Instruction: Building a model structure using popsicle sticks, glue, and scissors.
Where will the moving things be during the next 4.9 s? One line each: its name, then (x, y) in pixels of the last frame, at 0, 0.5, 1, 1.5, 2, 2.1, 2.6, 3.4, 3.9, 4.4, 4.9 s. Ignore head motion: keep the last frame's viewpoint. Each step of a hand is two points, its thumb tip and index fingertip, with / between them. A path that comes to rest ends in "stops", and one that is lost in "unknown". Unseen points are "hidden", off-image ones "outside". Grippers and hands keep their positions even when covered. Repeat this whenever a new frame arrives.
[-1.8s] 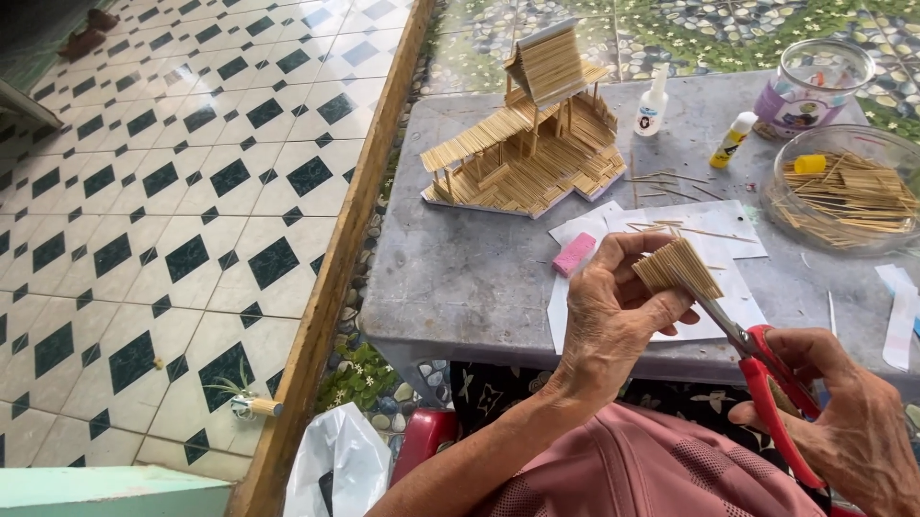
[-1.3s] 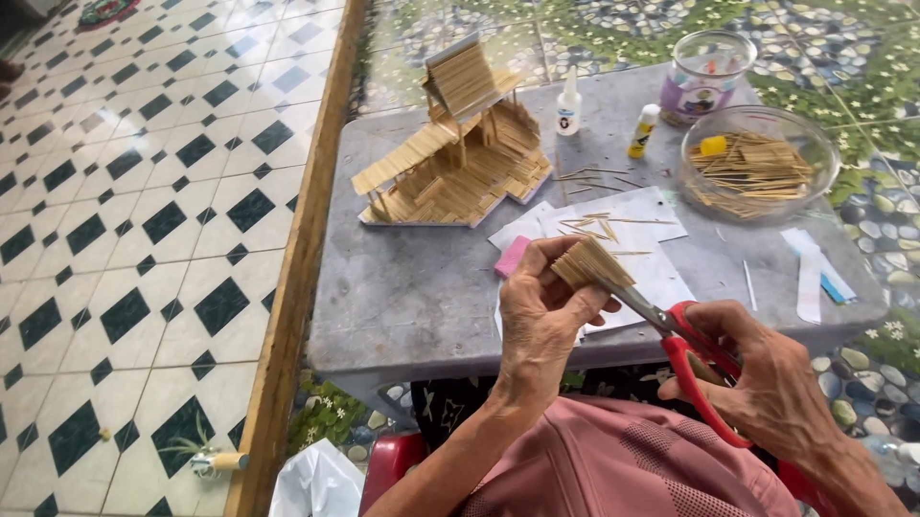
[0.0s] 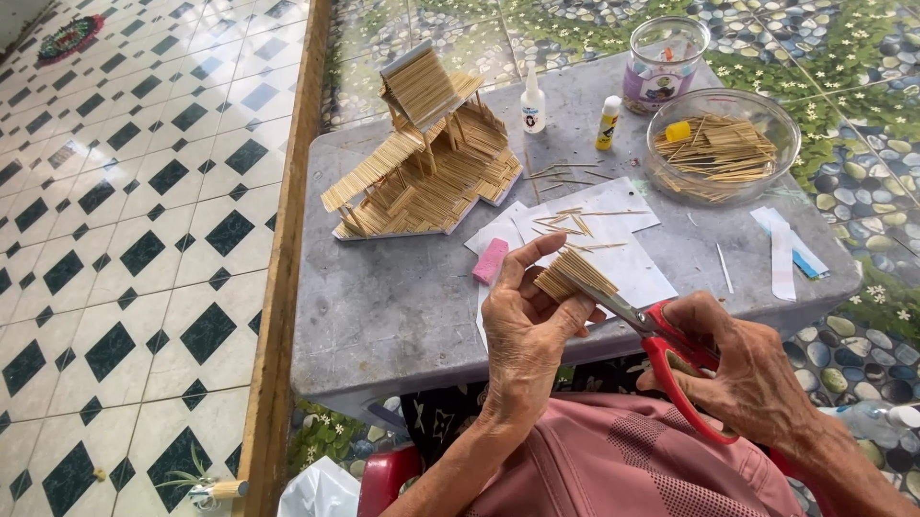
red-handled scissors: (648, 326) (645, 328) (638, 330) (634, 327) (632, 314) (635, 308) (643, 286) (661, 267) (661, 257) (637, 244) (637, 244)
paper-backed stick panel: (571, 279) (570, 279) (563, 287) (560, 289) (552, 287) (552, 284) (539, 273) (521, 257) stops
small stick sign with printed label: hidden hidden hidden hidden hidden hidden (571, 250) (542, 254) (582, 278) (602, 286) (535, 281)
left hand: (594, 293)/(562, 242) (591, 294)/(573, 253) (584, 294)/(571, 251) (571, 293)/(569, 263) (567, 292)/(564, 260) (566, 296)/(563, 258) (536, 263)/(529, 250) (528, 255)/(524, 251) (561, 296)/(561, 289) (618, 331)/(588, 271) (532, 276)/(524, 278)
right hand: (645, 379)/(665, 332) (648, 372)/(665, 335) (637, 380)/(661, 342) (632, 366)/(661, 348) (626, 360)/(653, 341) (625, 353)/(651, 339) (634, 321)/(664, 297) (669, 299)/(676, 270) (662, 275)/(663, 261) (632, 266)/(636, 289) (631, 188)/(631, 175)

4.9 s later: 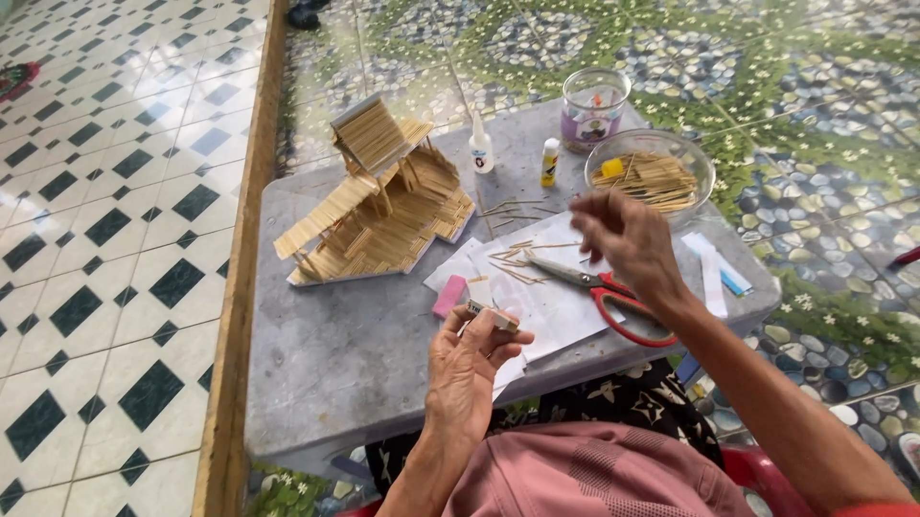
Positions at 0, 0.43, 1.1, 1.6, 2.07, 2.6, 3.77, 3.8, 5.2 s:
small stick sign with printed label: (492, 317) (494, 317) (463, 309) (438, 304) (441, 306) (455, 308) (540, 333) (540, 333) (486, 303)
white liquid glue bottle: (482, 149) (482, 149) (483, 145) (517, 276) (525, 305) (520, 310) (525, 302) (524, 302) (531, 296)
small white glue cap: (477, 122) (477, 122) (481, 123) (519, 257) (528, 289) (522, 284) hidden hidden (548, 252)
left hand: (488, 313)/(482, 315) (501, 320)/(489, 319) (468, 317)/(471, 318) (443, 313)/(443, 318) (443, 317)/(443, 316) (456, 322)/(453, 325) (539, 332)/(533, 332) (538, 332)/(532, 332) (481, 324)/(484, 317)
right hand: (573, 223)/(573, 212) (542, 150)/(546, 136) (475, 155)/(484, 139) (516, 304)/(530, 273) (527, 329)/(533, 263) (523, 299)/(518, 289) (592, 243)/(592, 235) (599, 237)/(599, 230) (541, 318)/(529, 277)

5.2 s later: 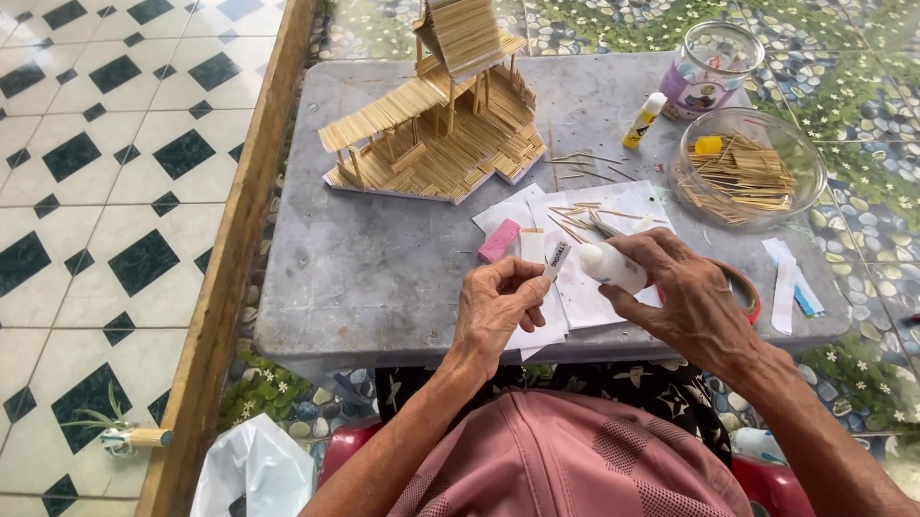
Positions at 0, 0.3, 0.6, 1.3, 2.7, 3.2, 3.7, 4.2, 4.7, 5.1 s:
white liquid glue bottle: (612, 266) (615, 266) (619, 262) (621, 261) (620, 262) (616, 261) (616, 265) (629, 263) (664, 205) (629, 234)
left hand: (546, 282)/(548, 275) (542, 277)/(530, 302) (543, 279)/(544, 297) (543, 283)/(541, 304) (542, 286)/(542, 304) (541, 287)/(543, 303) (542, 286)/(542, 303) (544, 282)/(536, 304) (544, 277)/(540, 295) (536, 271)/(535, 286)
right hand: (610, 291)/(611, 244) (614, 289)/(613, 239) (621, 281)/(617, 237) (629, 280)/(616, 234) (635, 277)/(616, 237) (631, 275)/(613, 238) (628, 280)/(614, 239) (634, 284)/(627, 237) (655, 232)/(656, 196) (620, 261)/(617, 214)

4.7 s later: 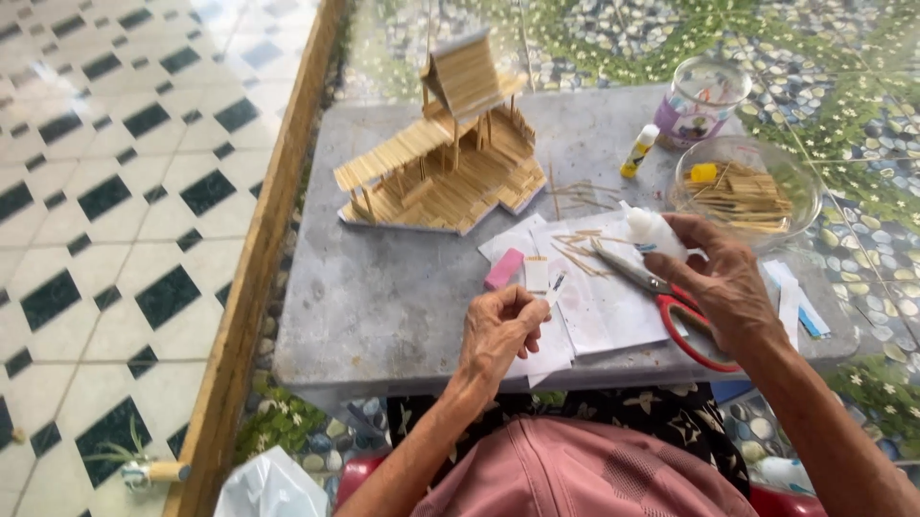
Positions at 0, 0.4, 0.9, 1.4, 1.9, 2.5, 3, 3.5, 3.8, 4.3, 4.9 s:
small stick sign with printed label: (555, 286) (549, 278) (546, 270) (551, 272) (553, 276) (522, 267) (496, 258) (485, 241) (457, 246) (314, 213) (345, 203)
white liquid glue bottle: (654, 234) (619, 262) (616, 260) (624, 263) (629, 254) (569, 132) stops
left hand: (545, 304)/(543, 322) (538, 299)/(537, 313) (534, 298)/(535, 310) (539, 295)/(536, 316) (539, 297)/(536, 316) (516, 288)/(517, 303) (491, 276)/(494, 293) (479, 262)/(483, 279) (450, 267)/(450, 277) (306, 228)/(308, 228) (336, 194)/(334, 194)
right hand: (649, 259)/(650, 225) (619, 288)/(614, 243) (622, 287)/(618, 237) (626, 288)/(620, 238) (626, 281)/(628, 231) (555, 148)/(578, 125) (559, 155)/(592, 125) (492, 257)/(490, 253) (490, 284)/(494, 277) (514, 327)/(507, 315) (514, 317)/(508, 315)

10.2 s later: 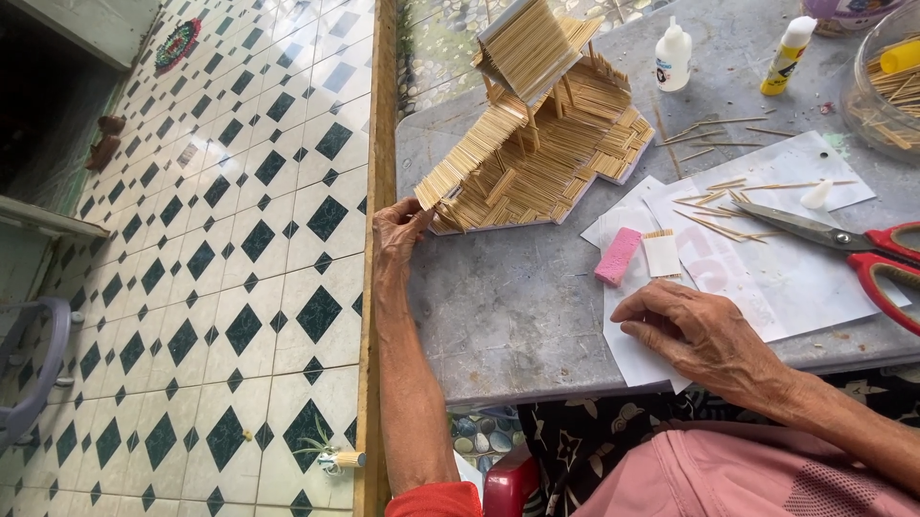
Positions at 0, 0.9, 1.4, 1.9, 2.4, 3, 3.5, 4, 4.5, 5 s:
left hand: (433, 207)/(432, 197) (433, 209)/(430, 188) (432, 209)/(432, 192) (431, 208)/(432, 190) (428, 208)/(429, 188) (426, 207)/(429, 188) (426, 204)/(428, 187) (406, 204)/(414, 184) (381, 238)/(378, 221) (384, 245)/(389, 234)

